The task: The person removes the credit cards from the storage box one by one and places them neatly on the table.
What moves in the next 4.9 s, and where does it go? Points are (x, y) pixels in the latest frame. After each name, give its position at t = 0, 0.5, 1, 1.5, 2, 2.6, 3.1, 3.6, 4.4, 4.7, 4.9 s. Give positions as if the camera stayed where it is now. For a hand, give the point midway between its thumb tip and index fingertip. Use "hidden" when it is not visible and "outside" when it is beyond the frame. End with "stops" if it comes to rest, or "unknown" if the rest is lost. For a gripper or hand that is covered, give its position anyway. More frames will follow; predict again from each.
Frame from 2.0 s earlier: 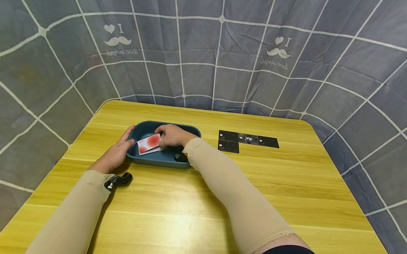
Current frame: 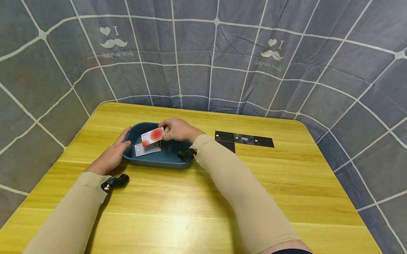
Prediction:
red and white card: (153, 136) (164, 131) (186, 124) (221, 125) (242, 134) (248, 142) (248, 146) stops
right hand: (159, 132) (170, 128) (193, 122) (227, 125) (248, 134) (254, 143) (254, 146) (253, 148) stops

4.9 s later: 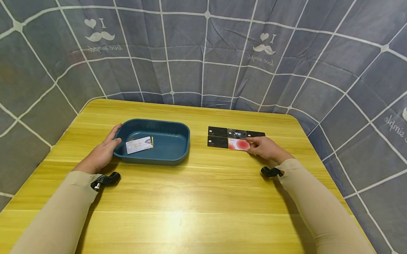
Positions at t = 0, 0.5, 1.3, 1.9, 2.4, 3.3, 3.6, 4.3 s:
right hand: (244, 146) (244, 146) (243, 146) (242, 144) (232, 128) (186, 117) (171, 120) (145, 128)

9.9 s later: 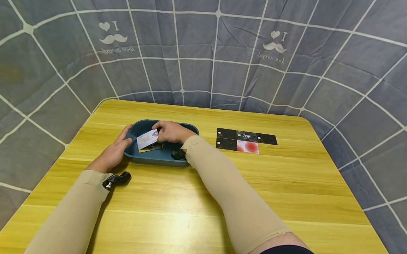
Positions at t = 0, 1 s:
white card with gold lettering: (148, 139) (171, 128)
right hand: (153, 134) (178, 123)

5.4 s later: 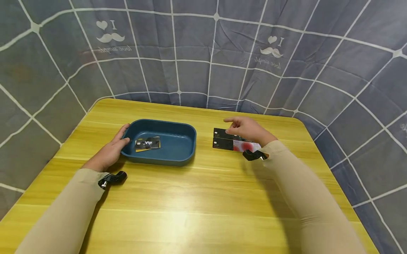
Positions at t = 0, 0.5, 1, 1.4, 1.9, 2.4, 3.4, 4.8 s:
right hand: (222, 127) (172, 126) (153, 136) (152, 140) (151, 139) (151, 140) (150, 141) (150, 136)

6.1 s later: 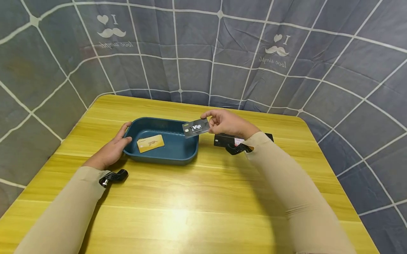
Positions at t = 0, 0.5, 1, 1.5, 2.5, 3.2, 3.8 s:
black VIP card: (196, 128) (224, 144) (225, 153) stops
right hand: (203, 125) (229, 143) (231, 154) (229, 157) stops

